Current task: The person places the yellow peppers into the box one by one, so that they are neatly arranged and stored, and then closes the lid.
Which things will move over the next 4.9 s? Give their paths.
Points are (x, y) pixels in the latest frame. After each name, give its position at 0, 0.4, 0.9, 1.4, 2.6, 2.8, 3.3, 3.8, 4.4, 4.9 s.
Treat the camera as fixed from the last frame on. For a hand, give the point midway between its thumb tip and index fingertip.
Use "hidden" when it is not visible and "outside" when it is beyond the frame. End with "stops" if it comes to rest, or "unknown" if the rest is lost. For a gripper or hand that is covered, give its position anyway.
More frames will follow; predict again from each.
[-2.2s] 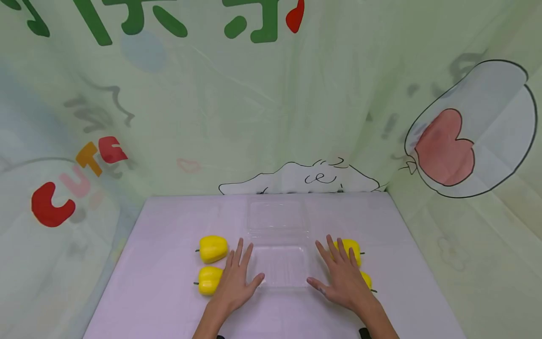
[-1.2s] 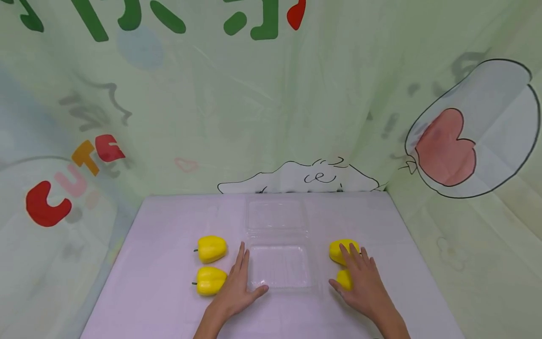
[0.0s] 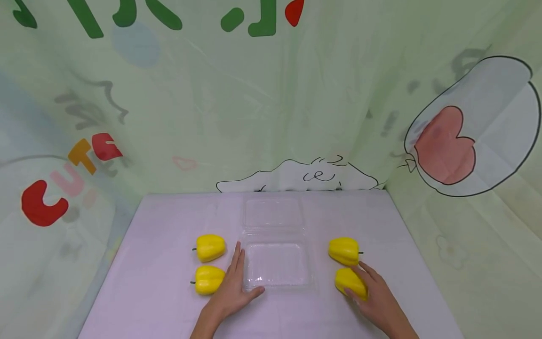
yellow bell pepper: (351, 283) (350, 283) (351, 283) (352, 283) (333, 268) (325, 267) (310, 265) (299, 264) (294, 267) (292, 268)
right hand: (359, 278) (360, 279) (361, 279) (362, 280) (343, 266) (335, 266) (320, 264) (310, 263) (304, 266) (302, 266)

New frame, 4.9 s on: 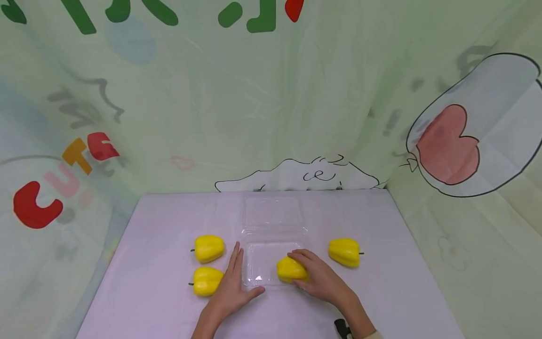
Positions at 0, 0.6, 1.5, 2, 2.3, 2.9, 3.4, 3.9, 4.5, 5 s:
right hand: (302, 267) (298, 267) (299, 267) (313, 255) (344, 245) (364, 248) stops

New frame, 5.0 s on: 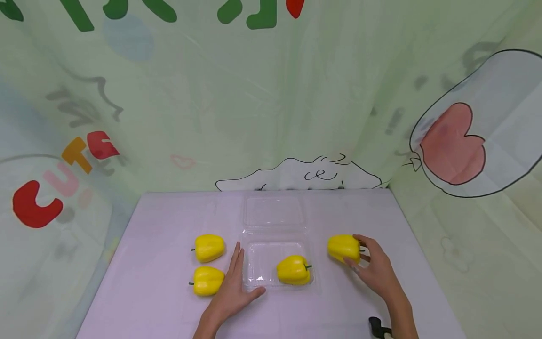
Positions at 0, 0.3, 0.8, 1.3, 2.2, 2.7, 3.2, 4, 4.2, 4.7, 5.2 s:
yellow bell pepper: (344, 249) (339, 246) (325, 243) (306, 240) (293, 239) stops
right hand: (362, 248) (357, 246) (343, 243) (325, 241) (310, 240) stops

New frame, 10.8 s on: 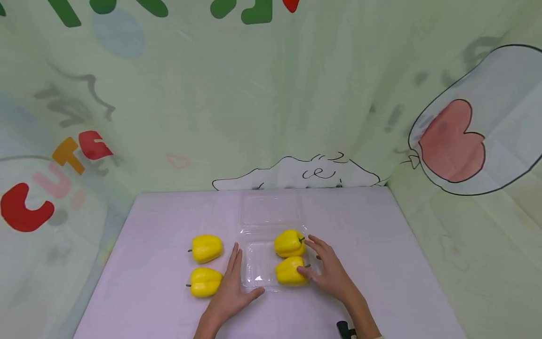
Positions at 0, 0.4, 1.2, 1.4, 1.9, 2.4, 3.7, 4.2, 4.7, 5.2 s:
yellow bell pepper: (205, 282) (205, 282) (205, 282) (205, 282) (205, 282) (206, 283) (210, 277) (231, 273) (250, 274) (255, 272)
right hand: (313, 254) (310, 273) (309, 271) (309, 270) (310, 271) (310, 271) stops

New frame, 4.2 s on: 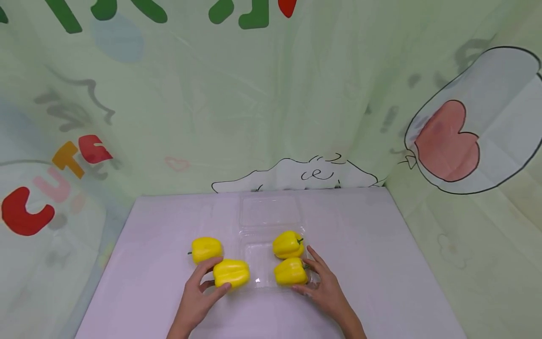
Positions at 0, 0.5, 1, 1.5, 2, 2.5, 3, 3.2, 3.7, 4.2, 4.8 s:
yellow bell pepper: (231, 274) (250, 275) (255, 273) stops
left hand: (241, 269) (260, 271) (265, 269) (266, 269) (268, 270) (267, 270) (267, 270) (267, 271) (267, 270) (267, 269) (224, 248)

